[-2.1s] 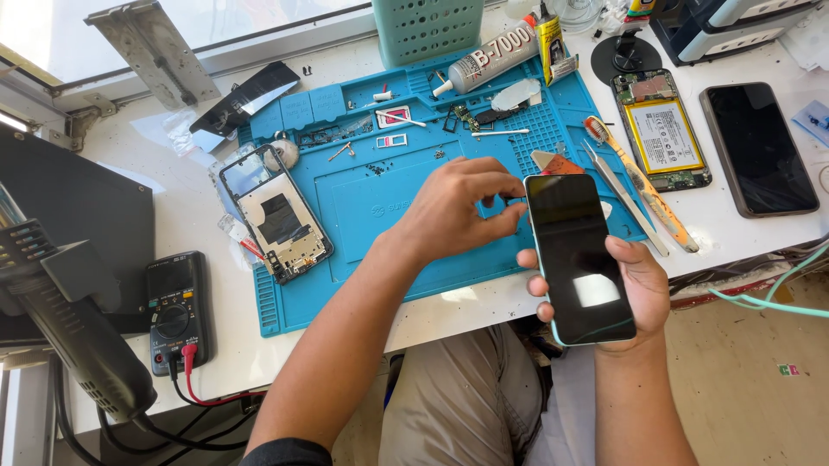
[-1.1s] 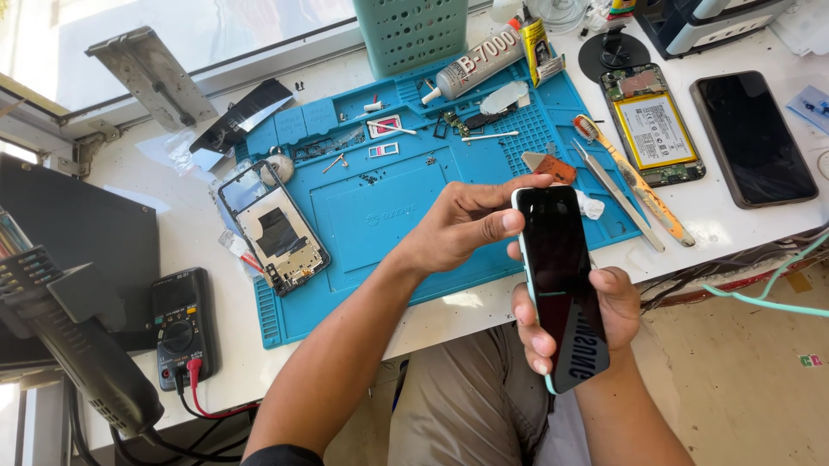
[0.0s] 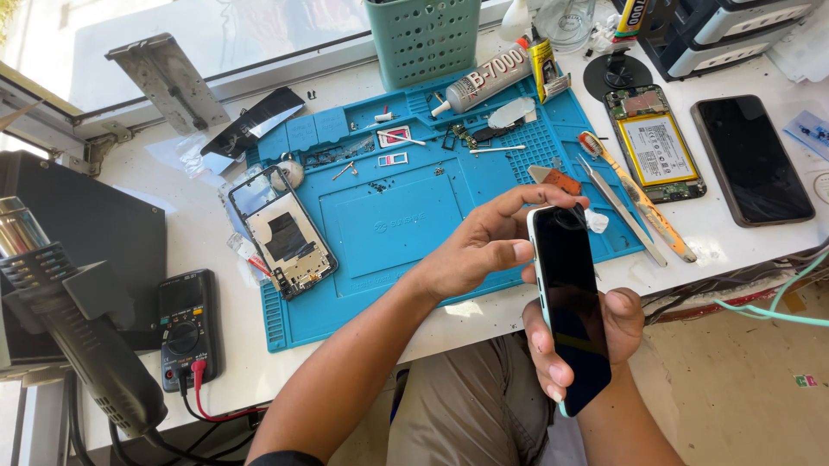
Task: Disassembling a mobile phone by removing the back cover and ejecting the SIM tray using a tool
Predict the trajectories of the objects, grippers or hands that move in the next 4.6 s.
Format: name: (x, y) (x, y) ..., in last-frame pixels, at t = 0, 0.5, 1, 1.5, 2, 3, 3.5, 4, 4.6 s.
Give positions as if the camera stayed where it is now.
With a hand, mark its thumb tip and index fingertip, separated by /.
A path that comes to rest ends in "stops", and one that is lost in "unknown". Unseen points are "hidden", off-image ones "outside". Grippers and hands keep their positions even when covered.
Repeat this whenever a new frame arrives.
mint-edged smartphone: (570, 307) (563, 301) (567, 283) (549, 294) (541, 292) (558, 291) (549, 296) (542, 290) (551, 288)
left hand: (533, 246)/(569, 205) (527, 235)/(559, 202) (521, 224)/(526, 226) (516, 229)/(507, 242) (508, 228)/(500, 242) (507, 227)/(509, 238) (502, 230)/(497, 238) (497, 225)/(486, 234) (495, 226)/(486, 232)
right hand: (611, 299)/(526, 278) (600, 290)/(524, 267) (593, 279)/(526, 258) (567, 288)/(511, 276) (558, 282)/(501, 267) (577, 276)/(517, 274) (573, 280)/(511, 275) (562, 270)/(502, 276) (569, 271)/(511, 275)

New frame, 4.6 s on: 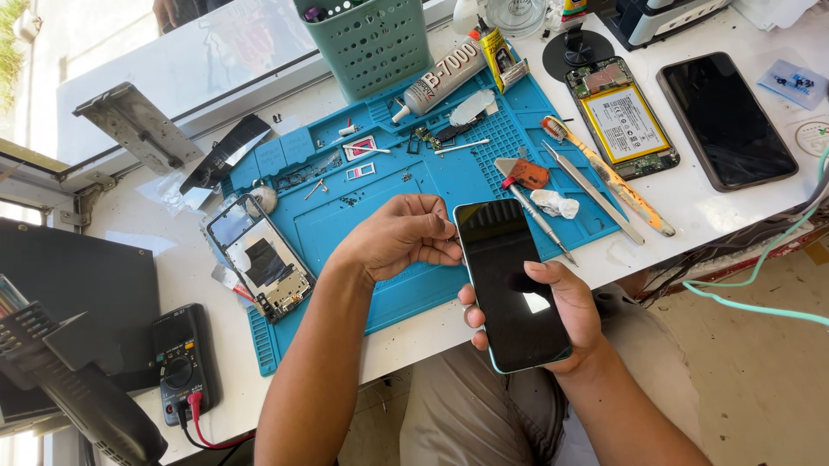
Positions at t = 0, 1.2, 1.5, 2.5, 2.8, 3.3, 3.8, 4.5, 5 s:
mint-edged smartphone: (512, 285) (524, 286) (523, 285) (547, 274) (547, 274) (573, 265) (585, 264) stops
dark-edged SIM tray: hidden hidden hidden (474, 223) (466, 219) (453, 192) (442, 167) stops
left hand: (454, 229)/(445, 235) (465, 231)/(460, 240) (466, 229)/(463, 238) (463, 221)/(483, 220) (459, 214)/(476, 218) (446, 164)/(451, 173) (414, 150)/(427, 159) (377, 165)/(365, 165) (375, 183)/(371, 168)
right hand: (527, 266)/(471, 276) (543, 266)/(483, 281) (540, 272)/(482, 280) (568, 260)/(509, 251) (569, 261)/(509, 254) (597, 251)/(532, 237) (613, 251)/(547, 231) (602, 254)/(538, 233) (603, 253)/(539, 234)

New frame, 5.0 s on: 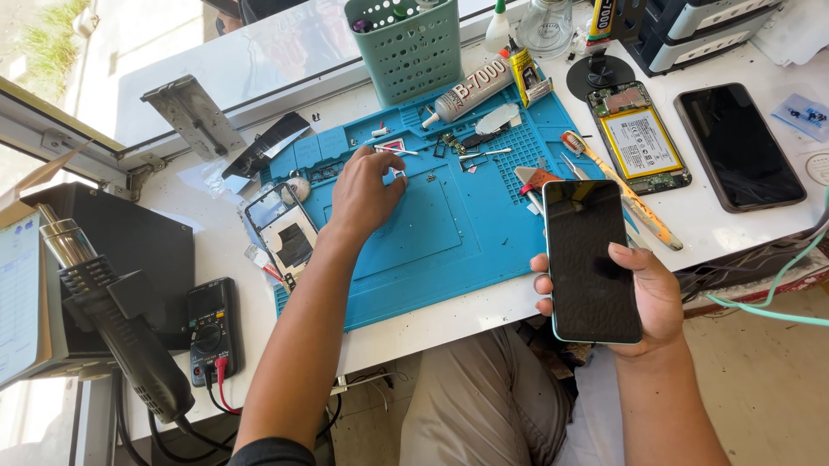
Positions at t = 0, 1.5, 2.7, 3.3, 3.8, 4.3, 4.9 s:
mint-edged smartphone: (591, 261) (562, 274) (545, 280) (545, 286) (528, 291) (528, 282) (478, 245)
white SIM tray: hidden (481, 220) hidden (475, 237) hidden hidden hidden
left hand: (405, 180)/(402, 166) (482, 226)/(476, 218) (488, 236)/(479, 230) (477, 243)/(500, 203) (479, 245)/(482, 215) (476, 229)/(505, 211) (463, 200)/(472, 213)
right hand: (613, 250)/(555, 232) (595, 256)/(524, 255) (564, 265)/(506, 266) (576, 268)/(509, 281) (555, 272)/(494, 291) (555, 272)/(488, 261) (486, 302)/(469, 264)

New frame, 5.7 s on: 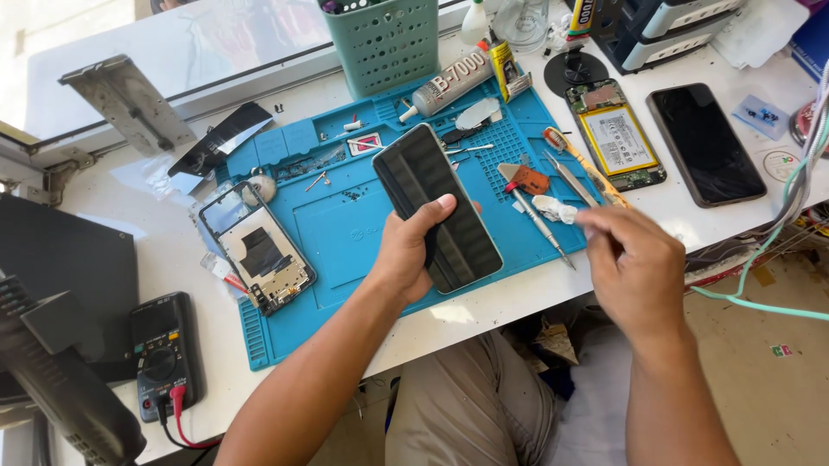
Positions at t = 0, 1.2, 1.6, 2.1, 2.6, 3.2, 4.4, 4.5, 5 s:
mint-edged smartphone: (438, 208) (447, 215) (439, 214) (457, 229) (441, 222) (438, 219) (474, 243) (470, 240) (445, 224)
crumpled white tissue: (554, 208) (513, 252) (505, 265) (503, 256) (512, 284) (499, 284) (513, 246) (510, 246) (500, 281)
left hand: (450, 200)/(456, 195) (468, 215)/(465, 203) (469, 213)/(462, 205) (491, 235)/(480, 228) (456, 227)/(464, 222) (459, 227)/(465, 221) (498, 255)/(485, 246) (496, 249)/(474, 250) (462, 228)/(468, 227)
right hand: (597, 225)/(578, 214) (531, 257)/(523, 243) (501, 267)/(505, 261) (505, 255)/(506, 262) (519, 290)/(521, 293) (501, 290)/(509, 293) (513, 245)/(523, 261) (509, 249)/(522, 264) (504, 286)/(511, 290)

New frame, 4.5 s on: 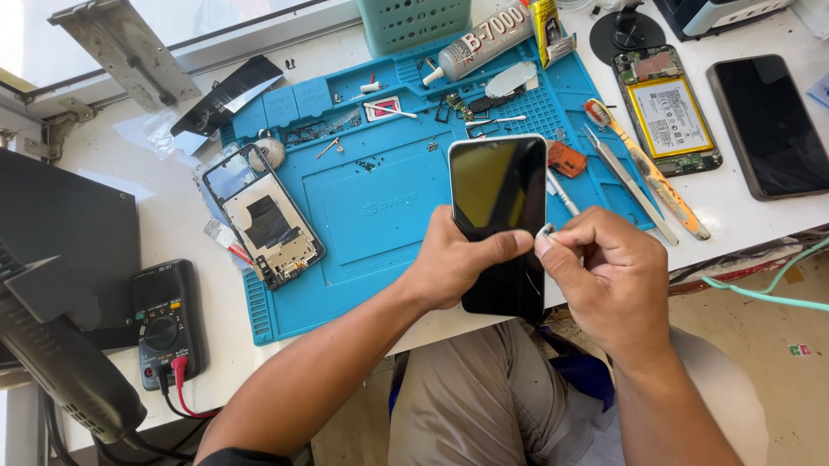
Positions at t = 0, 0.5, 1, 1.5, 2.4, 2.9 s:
mint-edged smartphone: (499, 225) (472, 205) (468, 168) (464, 168) (456, 164) (471, 174)
crumpled white tissue: (544, 234) (531, 273) (526, 232) (521, 251) (516, 256) (525, 248)
left hand: (528, 237)/(502, 236) (491, 211)/(496, 209) (495, 194)/(510, 192) (491, 198)/(487, 198) (499, 205)/(475, 184) (514, 223)/(490, 199)
right hand: (543, 238)/(556, 256) (535, 279)/(541, 284) (526, 240)/(533, 241) (530, 261)/(527, 248) (518, 249)/(522, 251) (528, 240)/(533, 247)

